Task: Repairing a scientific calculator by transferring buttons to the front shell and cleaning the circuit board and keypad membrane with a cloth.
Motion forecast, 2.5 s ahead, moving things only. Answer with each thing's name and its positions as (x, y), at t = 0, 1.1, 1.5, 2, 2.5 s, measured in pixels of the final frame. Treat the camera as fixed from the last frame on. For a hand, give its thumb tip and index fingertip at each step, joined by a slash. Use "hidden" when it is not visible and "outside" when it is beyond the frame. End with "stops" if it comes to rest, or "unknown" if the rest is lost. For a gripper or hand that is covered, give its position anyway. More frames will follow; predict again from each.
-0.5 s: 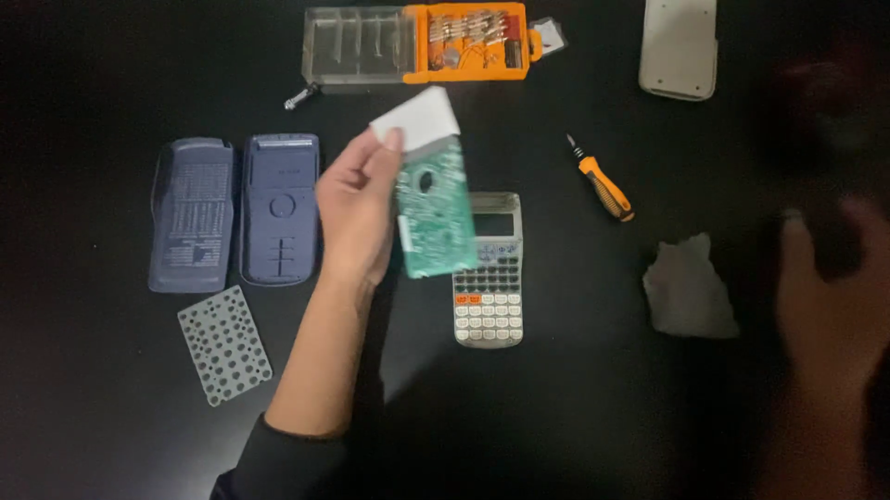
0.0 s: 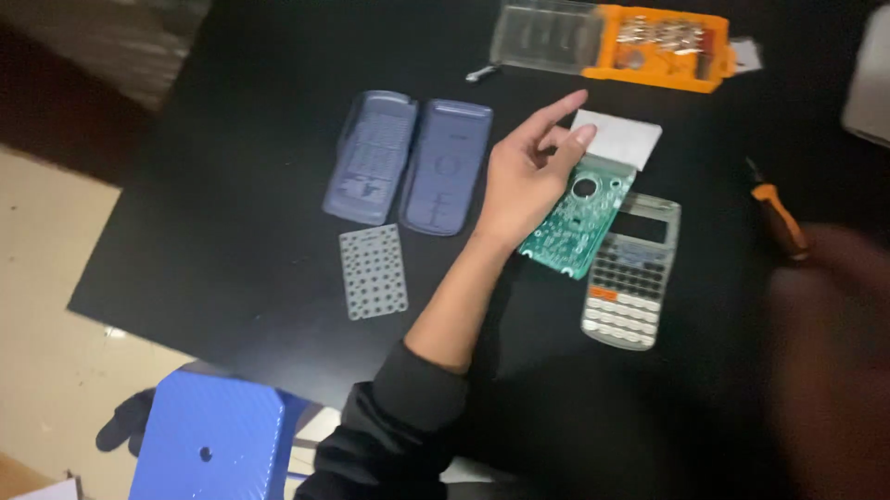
green circuit board with display: (590, 197) (643, 244) stops
gray keypad membrane: (373, 272) (762, 348) (820, 404) (752, 377) (796, 388)
gray cleaning cloth: outside outside outside outside (791, 393)
left hand: (591, 132)/(582, 92) (669, 206)/(673, 175) (837, 385)/(867, 388) (793, 369)/(847, 359) (805, 372)/(876, 356)

